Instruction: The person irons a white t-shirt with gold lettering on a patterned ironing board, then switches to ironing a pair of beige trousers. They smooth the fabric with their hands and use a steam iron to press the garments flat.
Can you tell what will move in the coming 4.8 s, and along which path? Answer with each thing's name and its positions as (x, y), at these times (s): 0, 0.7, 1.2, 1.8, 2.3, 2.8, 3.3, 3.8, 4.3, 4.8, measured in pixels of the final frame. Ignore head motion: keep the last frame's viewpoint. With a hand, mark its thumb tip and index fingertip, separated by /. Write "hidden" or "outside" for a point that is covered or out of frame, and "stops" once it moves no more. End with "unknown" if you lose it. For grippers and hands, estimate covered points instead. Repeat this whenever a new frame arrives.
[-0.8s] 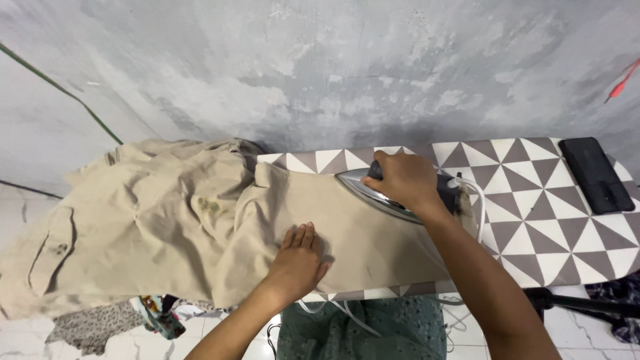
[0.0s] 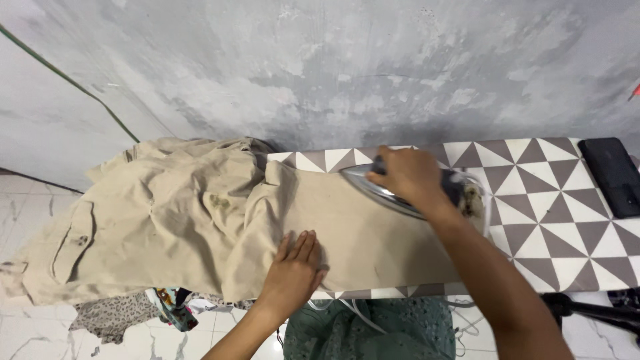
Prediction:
gray and silver steam iron: (407, 189) (345, 197) (378, 212) (378, 220) (374, 262) (405, 273) (409, 272) (374, 269) (368, 209) (365, 209)
left hand: (324, 270)/(314, 242) (275, 299)/(284, 278) (281, 292)/(282, 275) (294, 221)/(303, 213) (296, 230)/(296, 219) (303, 239)/(304, 212) (302, 238)/(300, 216) (301, 232)/(302, 215) (290, 230)/(298, 208) (320, 319)/(321, 291)
right hand: (366, 179)/(385, 159) (307, 201)/(319, 179) (340, 218)/(355, 196) (339, 223)/(358, 205) (334, 293)/(346, 266) (364, 297)/(374, 269) (370, 294)/(382, 269) (339, 299)/(349, 272) (327, 211)/(345, 191) (329, 219)/(341, 198)

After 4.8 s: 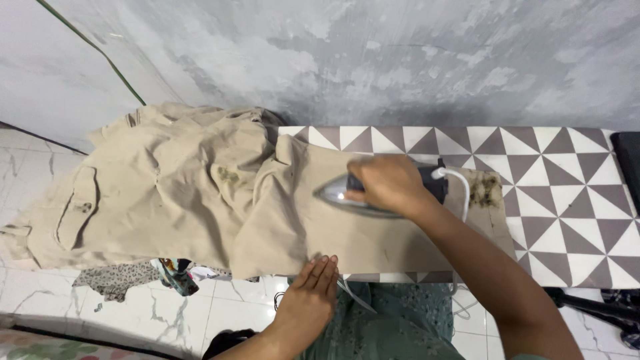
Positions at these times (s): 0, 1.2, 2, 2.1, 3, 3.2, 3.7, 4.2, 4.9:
gray and silver steam iron: (384, 191) (388, 217) (367, 161) (364, 159) (380, 168) (359, 165) (369, 214) (388, 251) (375, 158)
left hand: (327, 297)/(330, 270) (326, 303)/(329, 273) (329, 304)/(331, 275) (331, 296)/(329, 271) (340, 288)/(332, 271) (335, 286)/(328, 268) (300, 197)/(295, 183) (314, 201)/(311, 181) (302, 201)/(302, 181)
right hand: (346, 199)/(359, 177) (350, 237)/(364, 211) (328, 158)/(343, 139) (325, 159)/(339, 138) (343, 170)/(359, 150) (321, 168)/(336, 150) (333, 232)/(346, 208) (354, 283)/(363, 256) (337, 148)/(356, 132)

